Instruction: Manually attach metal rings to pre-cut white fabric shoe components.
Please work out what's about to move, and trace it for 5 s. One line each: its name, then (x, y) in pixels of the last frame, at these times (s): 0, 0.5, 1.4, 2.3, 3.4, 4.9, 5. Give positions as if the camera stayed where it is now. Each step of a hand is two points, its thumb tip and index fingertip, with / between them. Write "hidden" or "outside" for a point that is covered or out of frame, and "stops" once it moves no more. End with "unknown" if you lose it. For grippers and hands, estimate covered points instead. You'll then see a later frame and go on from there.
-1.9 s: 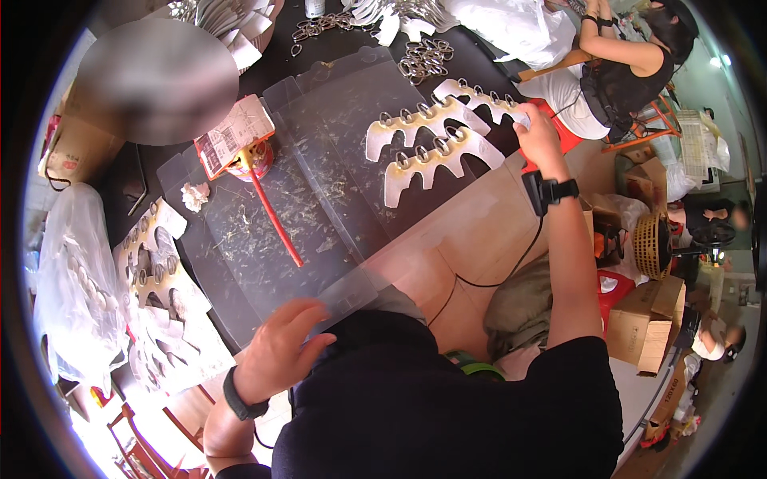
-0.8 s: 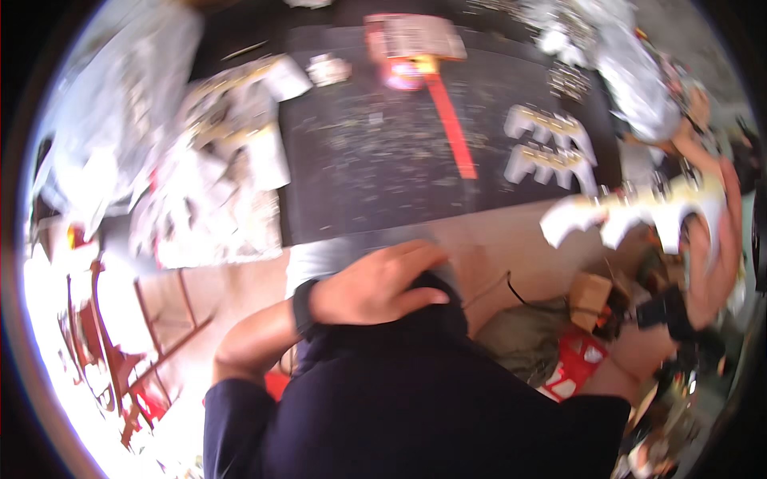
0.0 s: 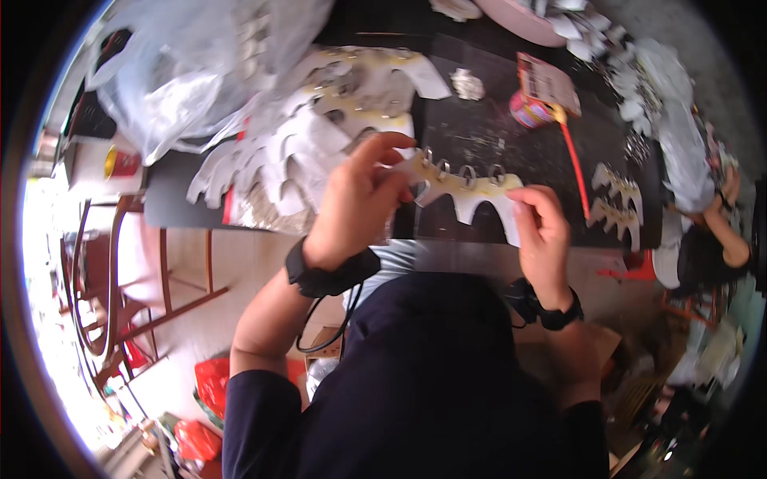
white fabric shoe piece with metal rings: (465, 192) (473, 159) (473, 159) (473, 159) (472, 158) (334, 166) (334, 166)
white fabric shoe piece with metal rings: (616, 216) (616, 216) (642, 209) (595, 135) stops
white fabric shoe piece with metal rings: (618, 187) (618, 187) (618, 187) (600, 187) (613, 220) (633, 303) (590, 292)
left hand: (402, 179)/(409, 144) (378, 165)/(384, 129) (488, 267)/(502, 247) (496, 260)/(508, 237) (423, 146)/(418, 128) (489, 365)/(516, 324) (490, 397)/(534, 342)
right hand: (518, 203)/(513, 197) (592, 236)/(600, 222) (669, 222)/(662, 212) (629, 204)/(632, 194) (659, 234)/(650, 210) (682, 326)/(678, 273) (661, 304)/(637, 253)

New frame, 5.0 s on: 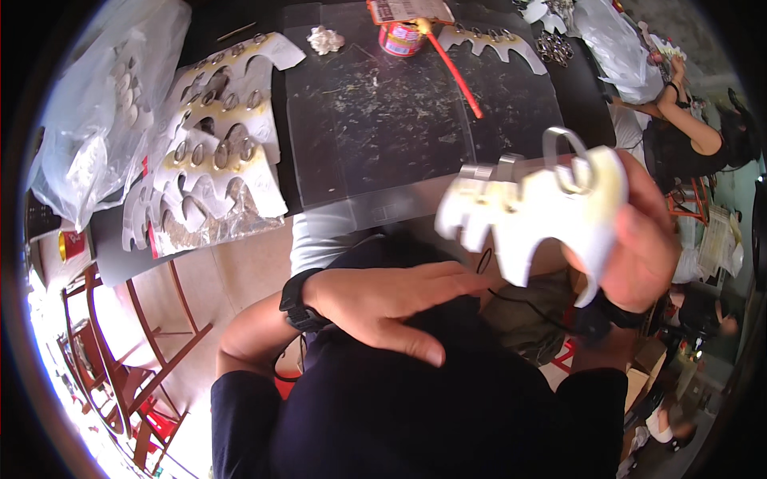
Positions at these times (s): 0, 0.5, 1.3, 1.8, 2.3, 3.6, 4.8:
white fabric shoe piece with metal rings: (537, 210) (358, 148) (336, 158) (342, 156) (335, 148) (405, 186) (386, 190)
left hand: (438, 360)/(482, 284) (364, 167)/(350, 114) (362, 154)/(342, 120) (364, 153)/(342, 123) (378, 155)/(350, 119) (371, 140)/(379, 136) (365, 138)/(359, 135)
right hand: (626, 196)/(574, 141) (411, 167)/(406, 119) (391, 183)/(374, 122) (388, 184)/(385, 112) (392, 139)/(389, 126) (410, 146)/(395, 129) (382, 142)/(384, 130)

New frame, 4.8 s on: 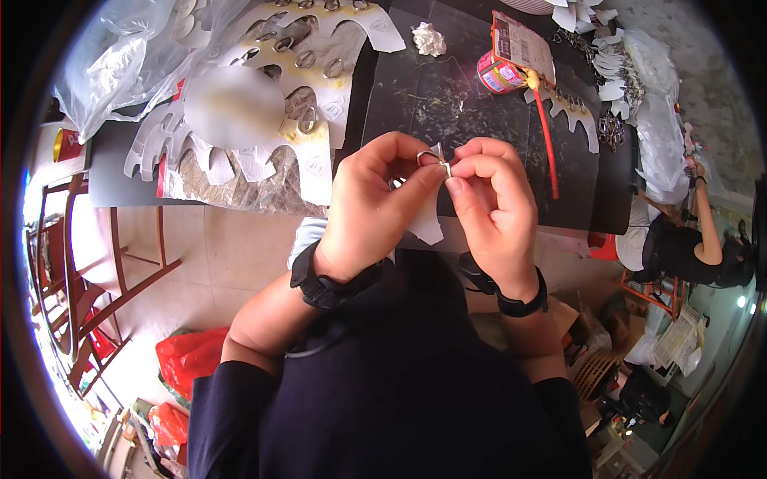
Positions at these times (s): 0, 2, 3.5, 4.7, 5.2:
white fabric shoe piece with metal rings: (427, 216) (421, 233) (438, 126) (444, 127) (444, 118)
left hand: (438, 170)/(431, 162) (431, 188)/(432, 179) (450, 175)/(445, 164) (446, 177)/(442, 166) (449, 175)/(453, 173)
right hand: (451, 179)/(460, 170) (447, 190)/(464, 190) (465, 182)/(472, 174) (462, 180)/(469, 176) (464, 172)/(463, 169)

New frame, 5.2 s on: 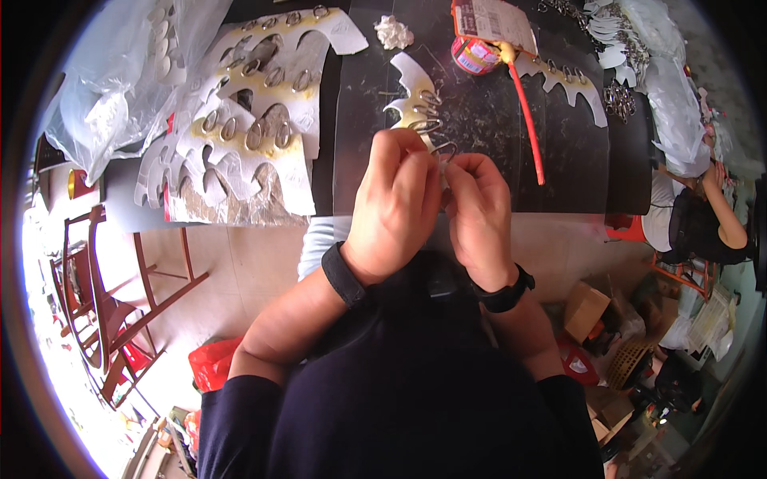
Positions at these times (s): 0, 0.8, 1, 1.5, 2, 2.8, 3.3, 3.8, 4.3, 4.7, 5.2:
white fabric shoe piece with metal rings: (417, 110) (419, 113) (418, 110) (413, 111) (414, 107) (424, 108) (433, 111) (435, 119) (434, 123) (433, 123) (439, 152)
left hand: (430, 169)/(431, 168) (430, 158)/(421, 152) (424, 155)/(415, 145) (419, 157)/(420, 149) (433, 154)/(422, 150) (421, 146)/(406, 134) (425, 150)/(402, 133) (425, 158)/(406, 135) (417, 157)/(399, 134) (423, 155)/(401, 134) (423, 179)/(399, 148)
right hand: (447, 164)/(448, 161) (459, 150)/(454, 150) (454, 155)/(457, 151) (450, 151)/(452, 147) (453, 151)/(454, 148) (448, 157)/(459, 153) (450, 158)/(461, 152) (452, 168)/(463, 160) (452, 183)/(463, 173) (454, 188)/(467, 177) (457, 204)/(469, 193)

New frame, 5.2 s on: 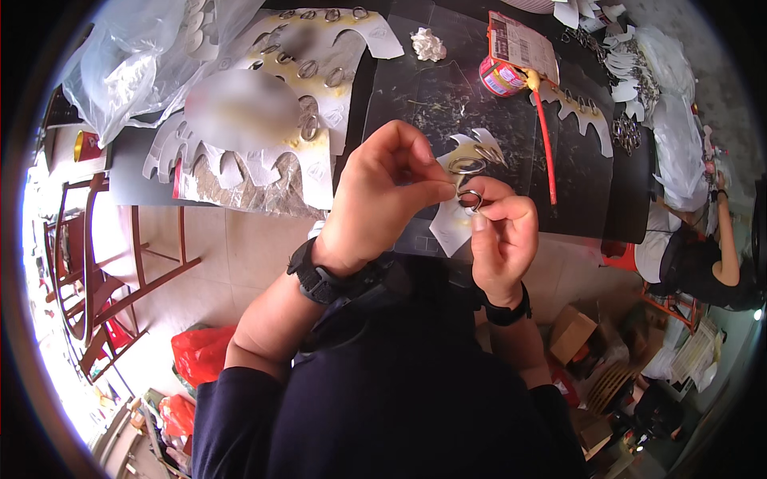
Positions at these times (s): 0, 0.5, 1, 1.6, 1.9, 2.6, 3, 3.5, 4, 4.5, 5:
white fabric shoe piece with metal rings: (463, 165) (450, 190) (426, 225) (438, 246) (443, 245) (440, 220) (445, 222) (440, 218) (442, 218) (442, 197) (484, 176)
left hand: (444, 189)/(427, 157) (442, 212)/(430, 183) (412, 219)/(438, 181) (407, 214)/(442, 186) (413, 214)/(450, 199) (419, 189)/(435, 170) (427, 196)/(429, 177) (425, 191)/(426, 172) (429, 191)/(428, 176) (413, 227)/(406, 211) (461, 169)/(510, 146)
right hand: (473, 217)/(487, 207) (478, 227)/(488, 217) (463, 230)/(469, 220) (463, 229)/(465, 220) (465, 225)/(468, 216) (458, 197)/(454, 192) (471, 194)/(444, 195) (454, 196)/(449, 187) (457, 190)/(451, 185) (477, 193)/(471, 177) (451, 264)/(471, 223)

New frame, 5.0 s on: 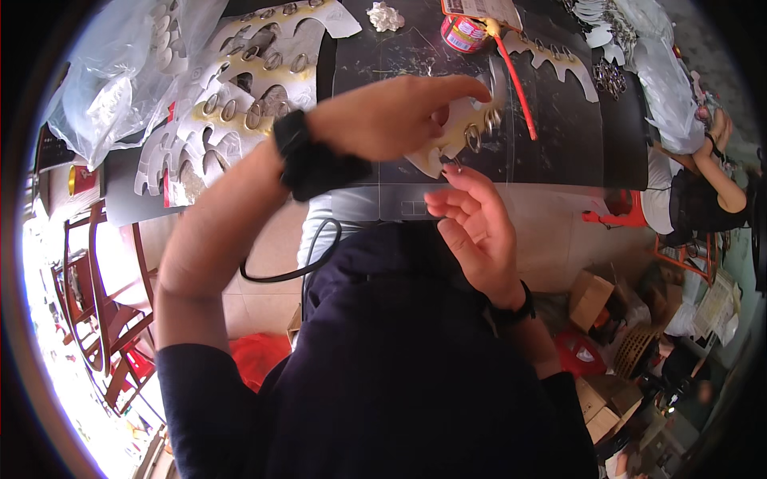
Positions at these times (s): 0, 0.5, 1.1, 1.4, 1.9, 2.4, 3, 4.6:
white fabric shoe piece with metal rings: (460, 129) (430, 138) (418, 134) (415, 130) (427, 139) (418, 134) stops
left hand: (435, 126)/(481, 95) (397, 151)/(412, 127) (404, 150)/(408, 143) (403, 150)/(408, 138) (402, 159)/(410, 135) (403, 158)/(410, 141) (403, 158)/(406, 141) (402, 149)/(397, 142)
right hand: (440, 225)/(453, 178) (438, 162)/(443, 145) (432, 152)/(435, 145) (427, 157)/(433, 148) (446, 177)/(446, 156) (432, 152)/(431, 144) (429, 154)/(433, 146) (435, 153)/(441, 148)

